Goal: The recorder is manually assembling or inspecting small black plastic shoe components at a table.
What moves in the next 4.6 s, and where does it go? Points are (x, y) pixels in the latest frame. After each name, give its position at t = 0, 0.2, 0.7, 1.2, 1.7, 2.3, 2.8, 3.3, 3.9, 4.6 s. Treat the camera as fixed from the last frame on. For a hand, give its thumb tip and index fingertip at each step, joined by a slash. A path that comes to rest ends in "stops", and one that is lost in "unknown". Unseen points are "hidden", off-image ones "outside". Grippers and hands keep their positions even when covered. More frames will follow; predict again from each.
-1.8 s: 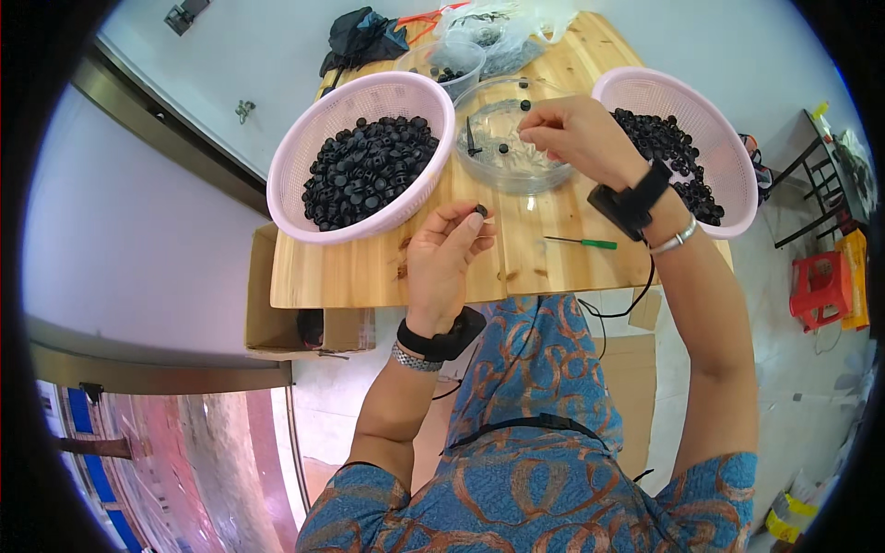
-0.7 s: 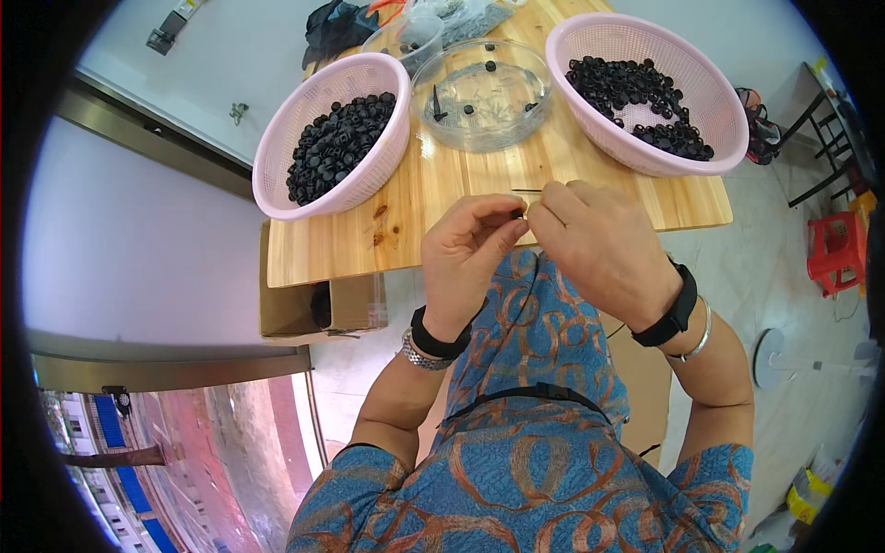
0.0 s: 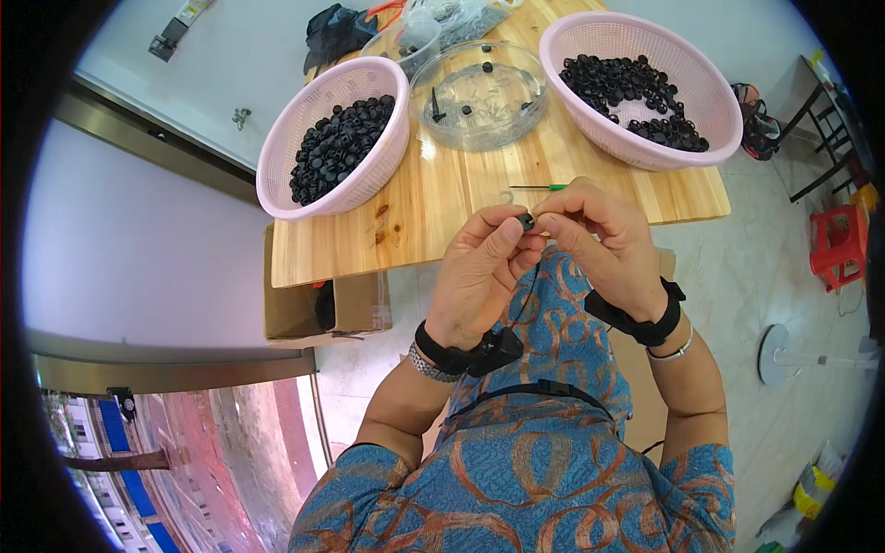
small black plastic cap: (526, 221) (530, 226) (537, 219) (536, 227) (524, 243) (511, 212) (531, 214) (529, 236) (554, 266) (607, 260)
black plastic ring housing: hidden hidden hidden hidden hidden hidden (541, 226) (536, 248) (555, 273) (557, 263)
tiny metal spring: (534, 220) (538, 223) (538, 216) (538, 225) (526, 241) (511, 210) (530, 211) (529, 232) (554, 262) (605, 258)
left hand: (507, 226)/(518, 211) (513, 230)/(520, 219) (520, 220)/(530, 212) (522, 235)/(528, 210) (511, 249)/(518, 230) (496, 222)/(501, 200) (517, 230)/(524, 209) (518, 248)/(524, 225) (535, 280)/(543, 255) (551, 277)/(555, 246)
right hand: (553, 222)/(547, 215) (551, 229)/(548, 219) (577, 219)/(572, 203) (663, 111)/(663, 107) (637, 98)/(634, 93) (613, 104)/(597, 98) (557, 234)/(542, 209) (546, 259)/(540, 234) (562, 285)/(565, 261) (617, 272)/(612, 246)

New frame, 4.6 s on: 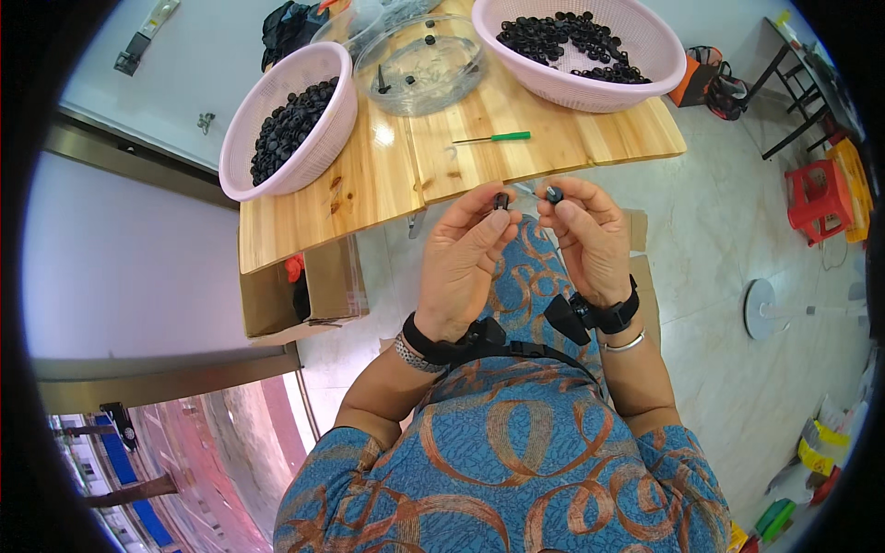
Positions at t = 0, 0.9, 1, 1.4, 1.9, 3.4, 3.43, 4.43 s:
small black plastic cap: (553, 195) (571, 197) (568, 200) (527, 212) (516, 211) (513, 218) (513, 219) (513, 235)
black plastic ring housing: (501, 202) (501, 197) (499, 195) (490, 202) (485, 200) (496, 215) (495, 216) (505, 233)
tiny metal spring: (550, 194) (568, 194) (565, 197) hidden hidden hidden hidden hidden
left hand: (496, 215)/(498, 186) (495, 211)/(498, 181) (490, 208)/(493, 178) (477, 212)/(485, 188) (465, 208)/(485, 188) (485, 230)/(484, 198) (484, 231)/(484, 199) (494, 244)/(494, 217)
right hand: (565, 206)/(557, 181) (579, 208)/(571, 183) (575, 211)/(567, 185) (532, 229)/(532, 200) (523, 224)/(524, 200) (525, 230)/(529, 209) (526, 230)/(529, 209) (528, 246)/(532, 228)

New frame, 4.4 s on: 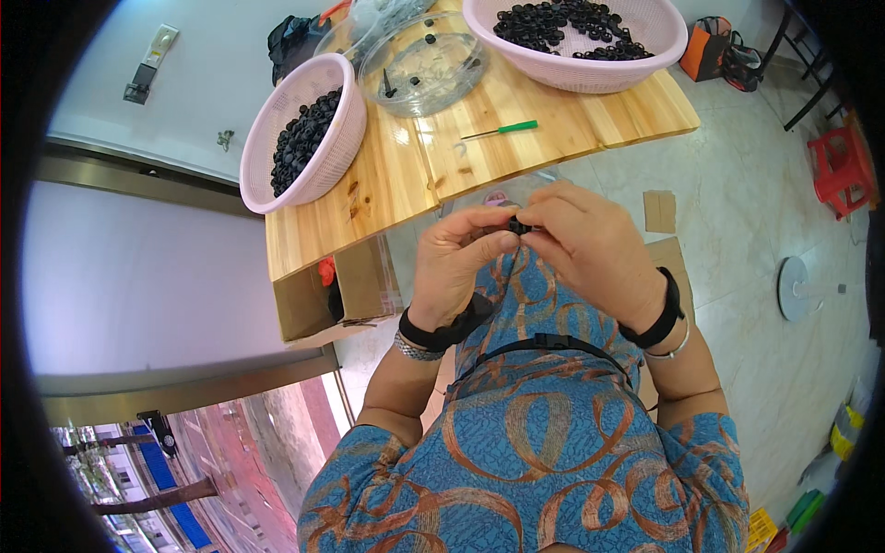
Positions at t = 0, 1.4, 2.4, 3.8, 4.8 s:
small black plastic cap: (523, 227) (530, 258) (521, 235) (503, 217) (507, 218)
black plastic ring housing: (514, 225) (527, 258) (517, 235) (499, 218) (501, 219)
left hand: (506, 237)/(505, 210) (515, 265)/(527, 243) (509, 242)/(513, 208) (502, 232)/(499, 203) (506, 233)/(501, 206)
right hand: (537, 237)/(539, 219) (537, 282)/(535, 245) (522, 246)/(532, 237) (511, 205)/(500, 217) (523, 203)/(502, 216)

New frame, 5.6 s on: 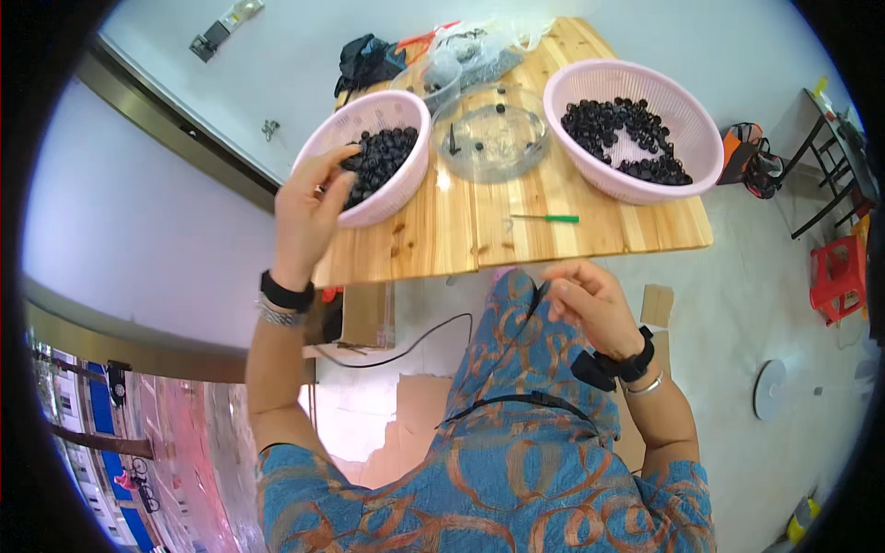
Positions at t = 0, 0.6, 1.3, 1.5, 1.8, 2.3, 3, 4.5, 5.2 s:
small black plastic cap: hidden hidden hidden (459, 76) (422, 188) (423, 227) (453, 209) (490, 211) (516, 231)
tiny metal spring: hidden hidden hidden hidden hidden hidden (474, 201) (491, 209) (518, 229)
left hand: (358, 180)/(361, 153) (469, 119)/(473, 113) (485, 113)/(488, 105) (456, 90)/(458, 81) (415, 195)/(420, 178) (414, 233)/(420, 219) (442, 217)/(450, 200) (483, 220)/(490, 202) (504, 235)/(515, 221)
right hand: (557, 284)/(543, 275) (582, 287)/(575, 278) (549, 188)/(546, 177) (510, 133)/(508, 135) (485, 143)/(486, 133) (479, 151)/(479, 145) (487, 193)/(477, 175) (633, 143)/(628, 136) (633, 166)/(635, 163)

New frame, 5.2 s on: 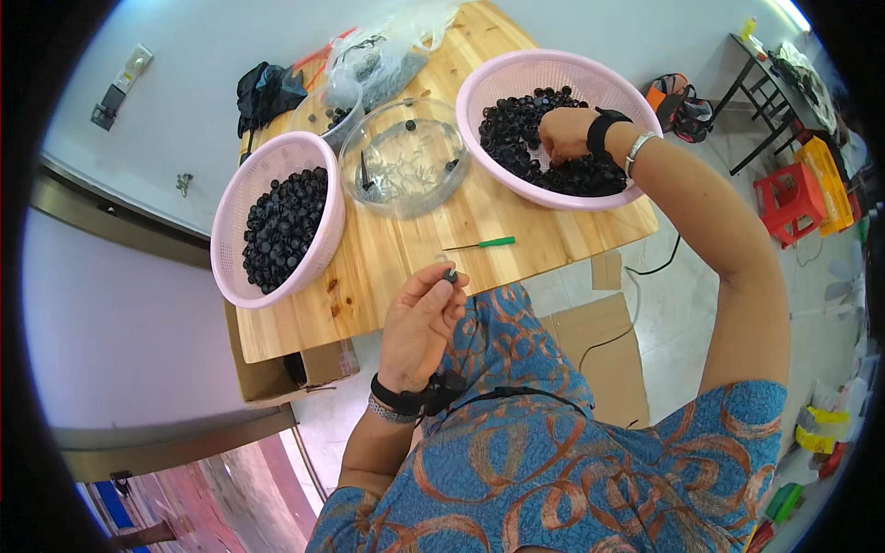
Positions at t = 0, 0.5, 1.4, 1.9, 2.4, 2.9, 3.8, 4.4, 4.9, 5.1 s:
small black plastic cap: (451, 276) (441, 227) (456, 274) (484, 282) (487, 285) (493, 293) (482, 268) (490, 290) (499, 301) (501, 305)
black plastic ring housing: hidden (479, 235) (459, 290) (470, 296) (482, 303) (493, 310) (484, 291) hidden hidden hidden
tiny metal spring: (452, 274) (442, 224) (458, 272) (487, 283) (489, 283) hidden hidden (491, 289) (501, 302) (504, 304)
left hand: (440, 284)/(447, 264) (432, 246)/(436, 220) (441, 288)/(453, 257) (463, 298)/(476, 273) (467, 297)/(483, 278) (476, 302)/(489, 287) (475, 280)/(486, 274) (480, 306)/(480, 283) (485, 315)/(486, 295) (485, 314)/(485, 299)
right hand: (561, 161)/(563, 156) (499, 222)/(492, 214) (471, 287)/(468, 268) (491, 296)/(486, 272) (495, 301)/(485, 275) (500, 302)/(491, 282) (496, 280)/(489, 265) (499, 300)/(495, 274) (503, 314)/(500, 291) (504, 318)/(501, 293)

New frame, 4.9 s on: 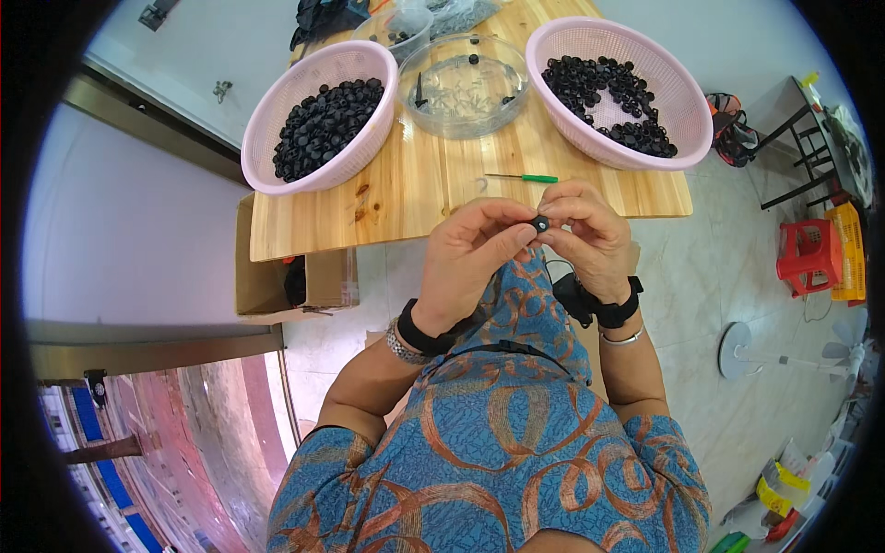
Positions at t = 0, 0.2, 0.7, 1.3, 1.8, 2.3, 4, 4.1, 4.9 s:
small black plastic cap: (541, 223) (542, 227) (545, 228) (537, 211) (528, 209) (523, 210) (515, 220) (514, 220) (522, 244)
black plastic ring housing: hidden hidden (535, 238) (504, 201) (507, 200) (506, 204) (507, 217) (506, 217) (518, 243)
left hand: (525, 232)/(529, 214) (526, 230)/(528, 217) (522, 226)/(527, 218) (491, 214)/(500, 185) (491, 210)/(503, 186) (493, 213)/(503, 187) (490, 226)/(495, 201) (490, 227)/(496, 202) (503, 249)/(514, 225)
right hand: (540, 240)/(543, 212) (540, 244)/(544, 215) (544, 240)/(543, 217) (542, 226)/(542, 205) (535, 221)/(539, 200) (541, 230)/(540, 201) (530, 239)/(531, 220) (531, 239)/(532, 219) (534, 261)/(532, 229)

